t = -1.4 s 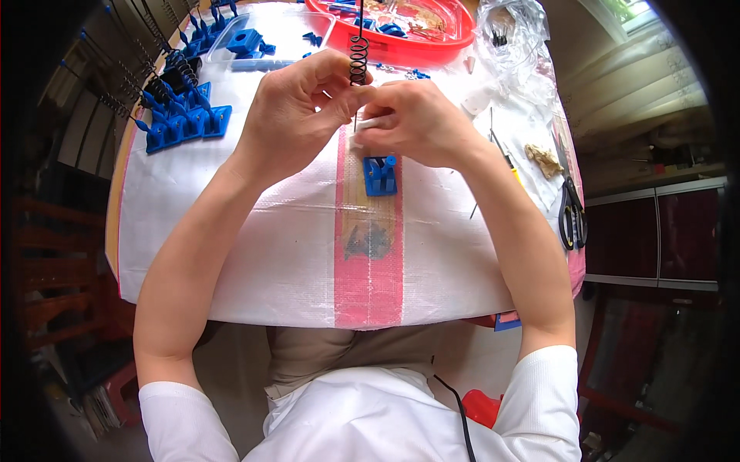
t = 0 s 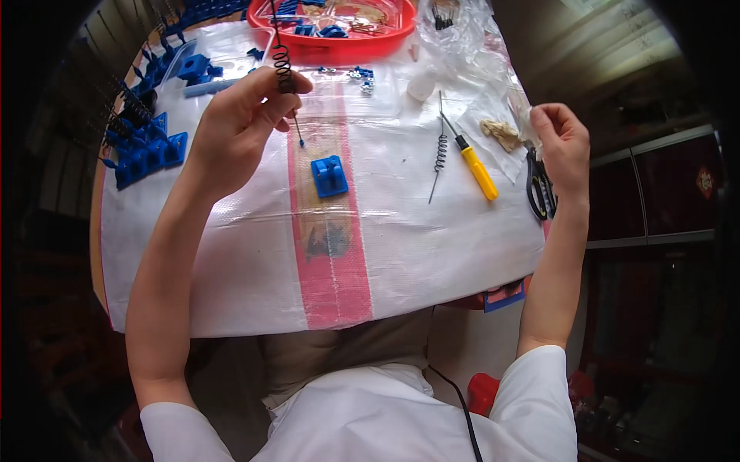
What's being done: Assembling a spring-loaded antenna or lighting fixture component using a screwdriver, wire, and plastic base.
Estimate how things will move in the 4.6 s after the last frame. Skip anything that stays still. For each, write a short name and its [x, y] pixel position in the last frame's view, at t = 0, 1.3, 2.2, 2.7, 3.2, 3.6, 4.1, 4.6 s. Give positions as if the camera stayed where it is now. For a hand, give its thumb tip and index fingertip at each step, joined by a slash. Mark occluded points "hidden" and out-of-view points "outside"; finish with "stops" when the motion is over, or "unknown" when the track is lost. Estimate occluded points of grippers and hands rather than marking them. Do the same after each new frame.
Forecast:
black coiled antenna wire: [283, 69] [285, 70] [285, 74] [290, 76] [288, 75] [292, 73] [294, 74] [299, 75]
crumpled white tissue: [526, 118] [504, 165] stops
left hand: [291, 99]/[305, 92] [299, 99]/[308, 94] [299, 102]/[308, 95] [299, 105]/[309, 92] [299, 105]/[308, 91] [302, 103]/[311, 91] stops
right hand: [532, 109]/[528, 111] [371, 121]/[375, 104] [362, 137]/[366, 123] stops

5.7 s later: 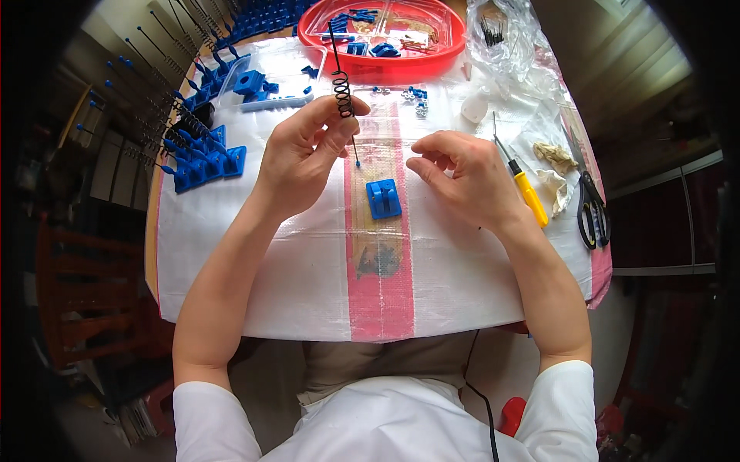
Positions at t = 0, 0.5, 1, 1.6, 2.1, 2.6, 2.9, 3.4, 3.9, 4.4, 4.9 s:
black coiled antenna wire: [342, 95] [321, 93] [327, 110] [369, 146] [374, 142] [303, 87] [317, 97] [285, 100] [284, 104] [269, 102] [274, 104]
blue square plastic base: [383, 199] [383, 199] [383, 199] [383, 199] [383, 199] [383, 199] [380, 188] [382, 179] stops
left hand: [353, 123]/[364, 112] [335, 108]/[346, 94] [323, 109]/[347, 110] [359, 137]/[366, 160] [369, 147]/[376, 125] [302, 90]/[319, 78] [321, 97]/[335, 91] [295, 103]/[308, 93] [296, 109]/[301, 109] [290, 110]/[294, 109] [282, 107]/[291, 104]
right hand: [414, 162]/[422, 153] [415, 162]/[421, 148] [418, 152]/[414, 130] [399, 179]/[388, 166] [408, 155]/[410, 136] [407, 203]/[401, 160] [390, 205]/[388, 170] [393, 186]/[399, 152] [352, 76]/[352, 68] [311, 74]/[305, 70] [303, 62]/[300, 60]

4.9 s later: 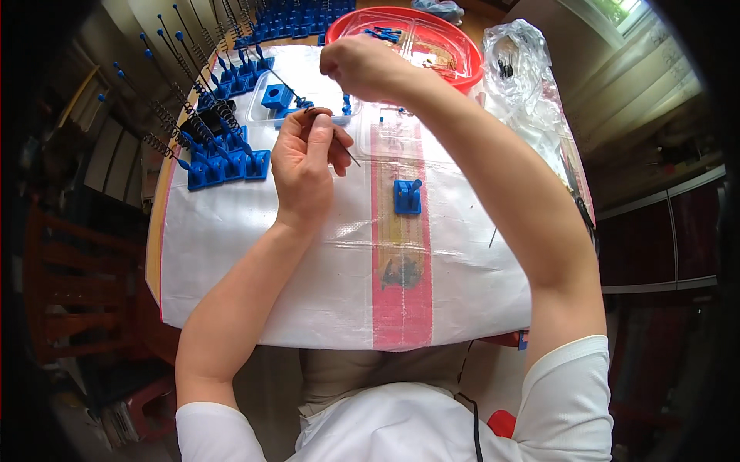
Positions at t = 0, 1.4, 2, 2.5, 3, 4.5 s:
black coiled antenna wire: [311, 112] [348, 124] [359, 132] [373, 141] [380, 137] [381, 118]
small blue plastic sleeve: hidden [424, 164] [424, 165] [410, 164] [412, 163] [406, 151]
left hand: [321, 116]/[327, 114] [346, 129]/[368, 114] [362, 141]/[380, 124] [383, 154]/[398, 142] [390, 151]/[403, 136] [394, 133]/[405, 118]
right hand: [333, 74]/[330, 71] [428, 175]/[427, 158] [431, 170]/[425, 158] [419, 180]/[420, 168] [418, 180]/[419, 168] [511, 155]/[522, 142]

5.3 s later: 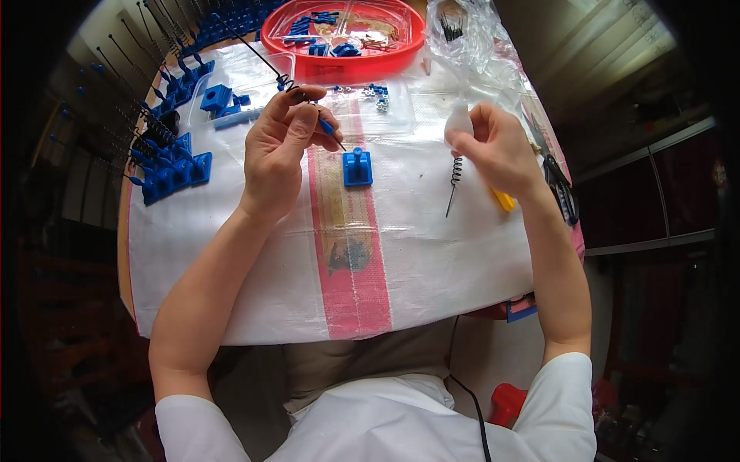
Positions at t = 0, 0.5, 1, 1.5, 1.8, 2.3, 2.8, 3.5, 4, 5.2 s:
white glue bottle: [459, 125] [469, 153] [490, 146] [493, 157] [488, 167] [486, 170] [485, 170] [484, 170] [482, 170] hidden
right hand: [452, 134]/[462, 133] [468, 160]/[464, 160] [486, 152]/[481, 153] [504, 156]/[495, 166] [493, 163]/[491, 176] stops

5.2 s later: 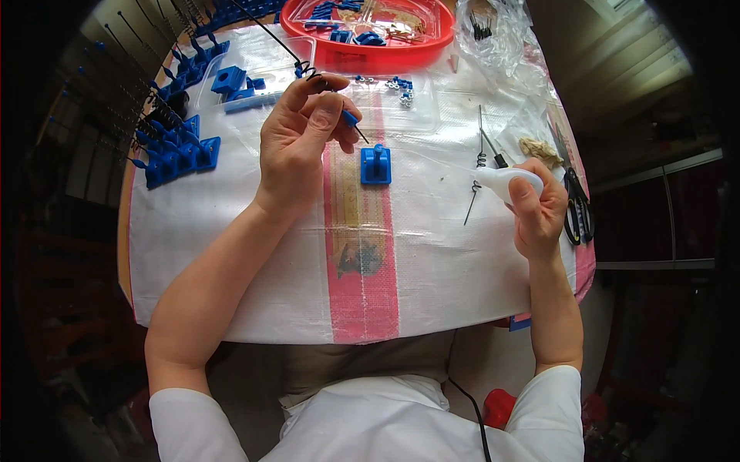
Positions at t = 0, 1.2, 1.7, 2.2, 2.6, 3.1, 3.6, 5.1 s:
black coiled antenna wire: hidden [315, 80] [314, 79] [313, 79] [313, 78] [324, 60] [357, 51] [365, 84]
small blue plastic sleeve: hidden [348, 118] [347, 117] [346, 117] [346, 116] [355, 101] [371, 95] [380, 128]
white glue bottle: hidden [511, 183] [511, 183] [511, 183] [537, 151] [550, 131] [465, 93] [454, 99]

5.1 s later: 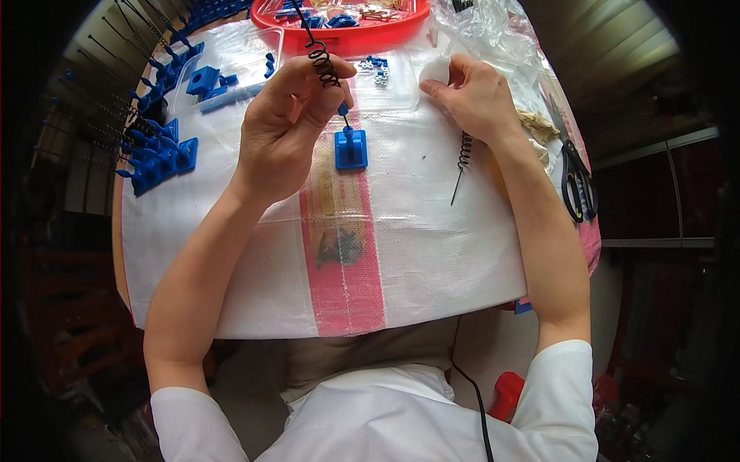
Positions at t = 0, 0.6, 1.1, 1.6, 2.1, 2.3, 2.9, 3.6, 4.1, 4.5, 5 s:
black coiled antenna wire: [323, 66] [323, 68] [334, 71] [336, 71] [339, 74] stops
left hand: [339, 98]/[349, 74] [338, 100]/[350, 74] [345, 104]/[355, 78] [345, 102]/[356, 79] [348, 106]/[358, 83] [349, 107]/[359, 84] [350, 109]/[359, 87] [351, 109]/[359, 86] [348, 106]/[356, 84] [350, 108]/[357, 88] [352, 109]/[359, 92]

